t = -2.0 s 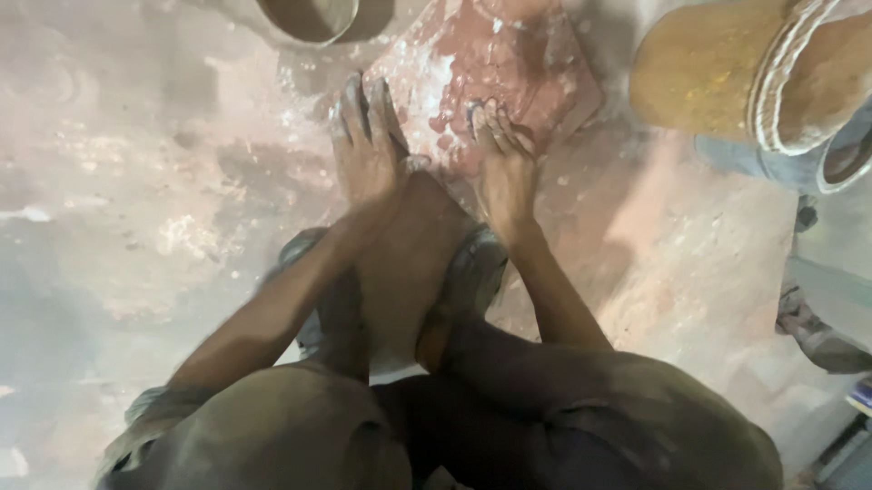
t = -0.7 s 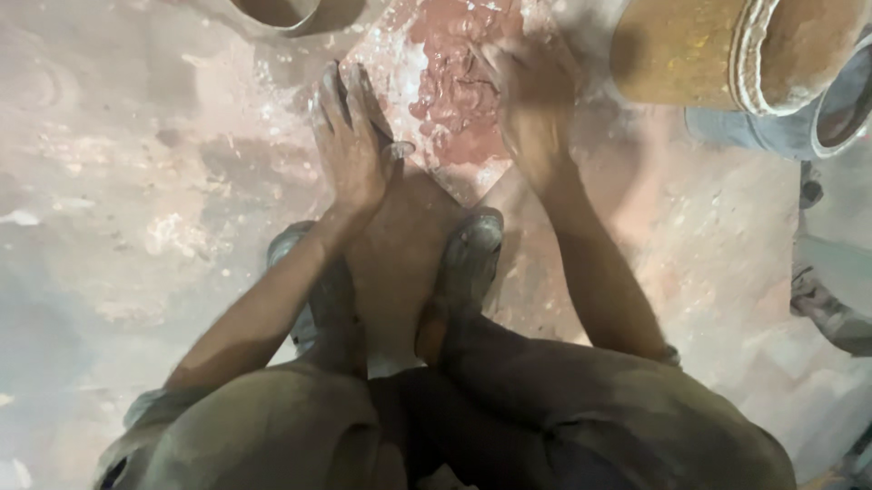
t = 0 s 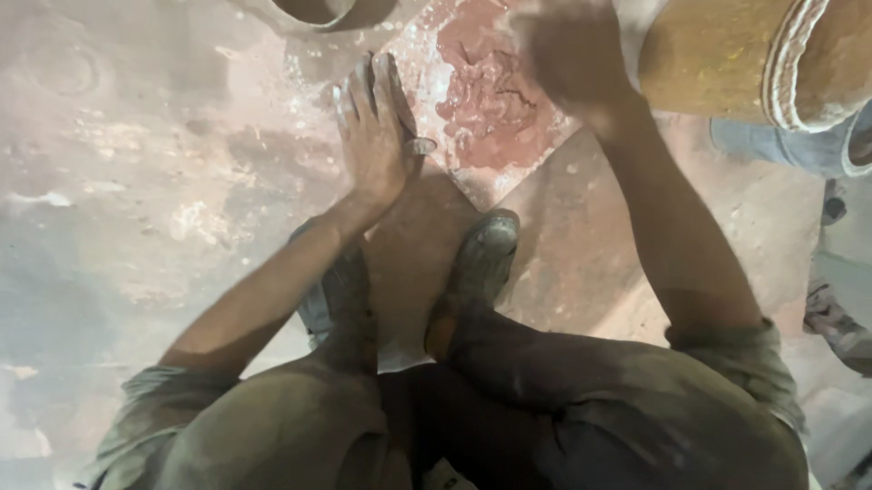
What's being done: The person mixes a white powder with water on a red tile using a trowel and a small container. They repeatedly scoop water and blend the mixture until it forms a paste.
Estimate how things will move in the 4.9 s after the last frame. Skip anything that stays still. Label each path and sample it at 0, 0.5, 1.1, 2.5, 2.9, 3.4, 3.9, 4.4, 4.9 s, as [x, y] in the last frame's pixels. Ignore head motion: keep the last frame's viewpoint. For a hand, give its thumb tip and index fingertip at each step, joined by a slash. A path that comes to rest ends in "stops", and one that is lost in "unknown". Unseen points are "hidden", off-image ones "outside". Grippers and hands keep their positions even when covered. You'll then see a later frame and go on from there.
small flat metal scraper: [492, 71] [473, 83] [588, 135] [507, 150] [560, 98] [511, 111] [526, 103] [540, 92] [534, 95]
left hand: [427, 142]/[371, 61] [415, 131]/[378, 51] [443, 155]/[383, 66] [419, 156]/[384, 67] [424, 154]/[382, 70] [417, 144]/[383, 62] [420, 135]/[386, 63] [416, 125]/[387, 65] [420, 140]/[387, 78]
right hand: [518, 45]/[511, 37] [470, 115]/[456, 119] [579, 139]/[580, 127] [508, 145]/[509, 143] [549, 99]/[558, 73] [509, 136]/[500, 113] [530, 123]/[512, 96] [516, 98]/[507, 81] [518, 96]/[510, 88]

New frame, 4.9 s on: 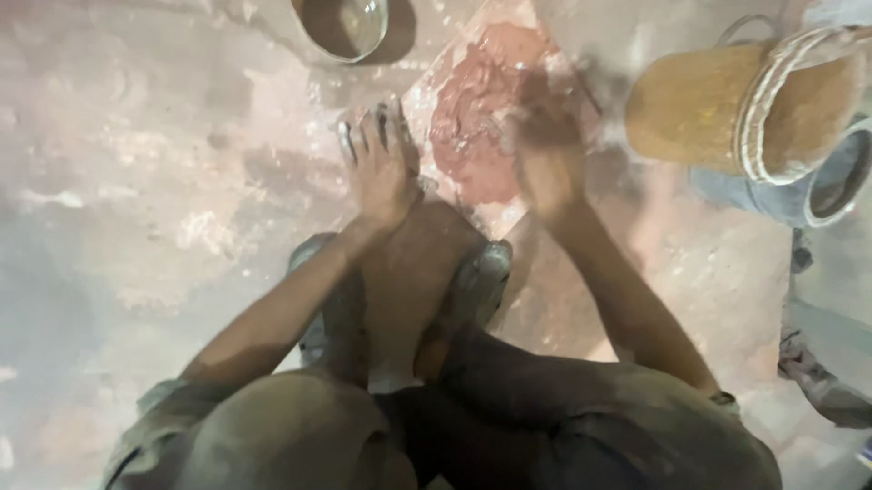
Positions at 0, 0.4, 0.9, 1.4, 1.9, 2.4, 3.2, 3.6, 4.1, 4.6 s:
small flat metal scraper: [518, 122] [478, 64] [529, 112] [588, 135] [519, 112] [521, 162] [521, 127] [515, 111] [460, 95] [466, 68]
left hand: [411, 159]/[383, 99] [403, 150]/[378, 91] [402, 163]/[375, 91] [411, 162]/[378, 92] [417, 171]/[381, 88] [411, 168]/[382, 88] [413, 156]/[379, 85] [412, 155]/[379, 92] [410, 155]/[377, 83] [409, 157]/[383, 85]
right hand: [503, 123]/[496, 115] [490, 65]/[483, 61] [531, 108]/[519, 102] [591, 126]/[594, 120] [529, 129]/[528, 112] [527, 157]/[530, 149] [522, 150]/[513, 122] [517, 117]/[504, 106] [470, 92]/[469, 77] [478, 78]/[472, 70]

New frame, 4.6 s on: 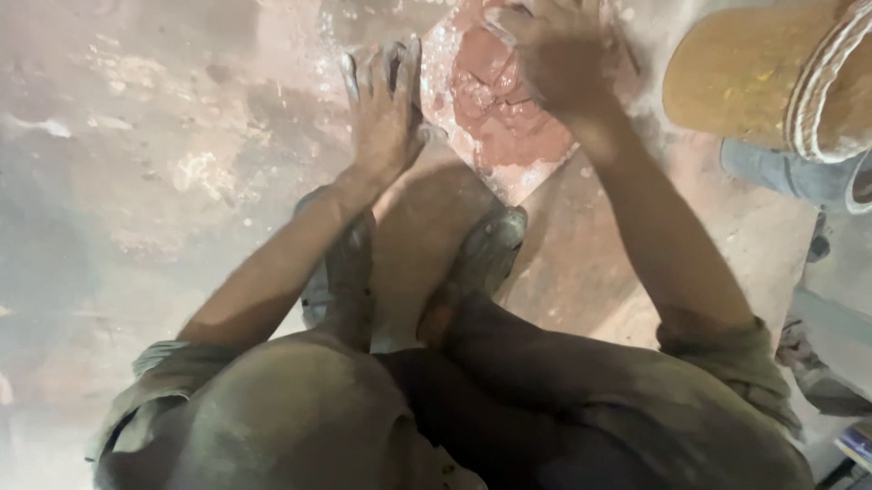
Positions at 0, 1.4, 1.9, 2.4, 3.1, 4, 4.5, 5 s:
small flat metal scraper: [501, 24] [541, 165] [565, 152] [528, 119] [556, 110] [568, 57] [569, 63] [577, 12]
left hand: [427, 123]/[407, 37] [440, 105]/[414, 39] [435, 106]/[412, 36] [439, 104]/[414, 35] [439, 102]/[415, 32] [432, 108]/[411, 37] [434, 105]/[411, 33] [425, 112]/[407, 37]
right hand: [515, 38]/[508, 29] [551, 158]/[554, 155] [563, 150]/[569, 145] [534, 105]/[542, 97] [545, 116]/[545, 91] [555, 84]/[546, 60] [554, 105]/[559, 75] [572, 27]/[578, 22]

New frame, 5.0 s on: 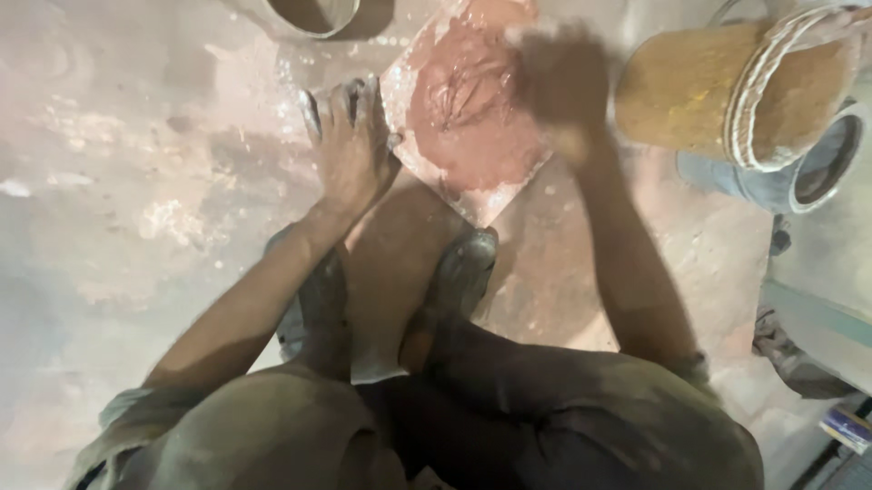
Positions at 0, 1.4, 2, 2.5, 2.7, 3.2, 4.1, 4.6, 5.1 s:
small flat metal scraper: [525, 44] [528, 11] [540, 132] [489, 29] [457, 76] [508, 70] [526, 132] [533, 143] [532, 168]
left hand: [392, 144]/[367, 78] [391, 146]/[367, 79] [392, 149]/[370, 88] [392, 144]/[374, 86] [392, 145]/[373, 84] [383, 139]/[371, 82] [373, 127]/[373, 83] stops
right hand: [521, 57]/[527, 53] [536, 24]/outside [547, 144]/[541, 117] [497, 31]/[493, 22] [464, 81]/[451, 71] [503, 72]/[510, 62] [531, 136]/[527, 122] [548, 137]/[555, 122] [539, 172]/[557, 154]

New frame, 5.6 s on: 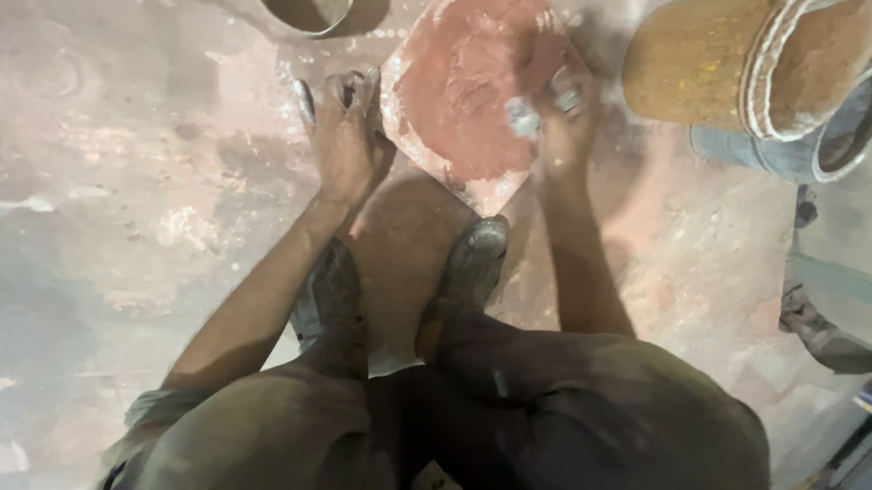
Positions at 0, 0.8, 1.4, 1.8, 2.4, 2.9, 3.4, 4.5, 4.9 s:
small flat metal scraper: [537, 98] [512, 106] [490, 99] [501, 74] [476, 99] [479, 89] [440, 104] [516, 124] [545, 165]
right hand: [532, 93]/[549, 71] [501, 120]/[488, 103] [498, 87]/[489, 76] [501, 83]/[497, 68] [481, 97]/[474, 81] [482, 102]/[478, 90] [437, 132]/[426, 121] [524, 113]/[533, 96] [540, 158]/[543, 143]

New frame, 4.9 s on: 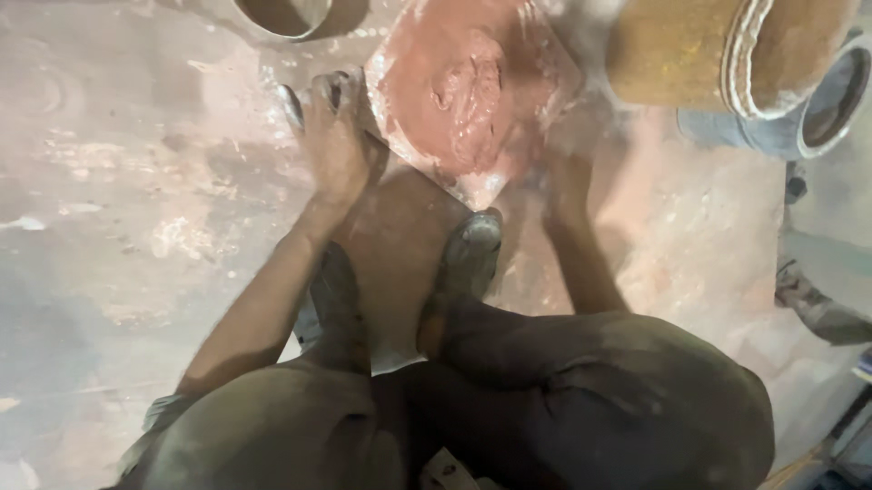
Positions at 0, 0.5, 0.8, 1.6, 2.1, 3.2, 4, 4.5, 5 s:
small flat metal scraper: [542, 152] [476, 126] [528, 60] [495, 61] [475, 102] [532, 84] [521, 70] [501, 45] outside
right hand: [537, 145]/[540, 131] [499, 108]/[497, 110] [531, 71]/[540, 52] [512, 103]/[497, 83] [492, 101]/[473, 90] [535, 95]/[523, 80] [515, 109]/[505, 88] [496, 57]/[497, 45] [494, 4]/outside

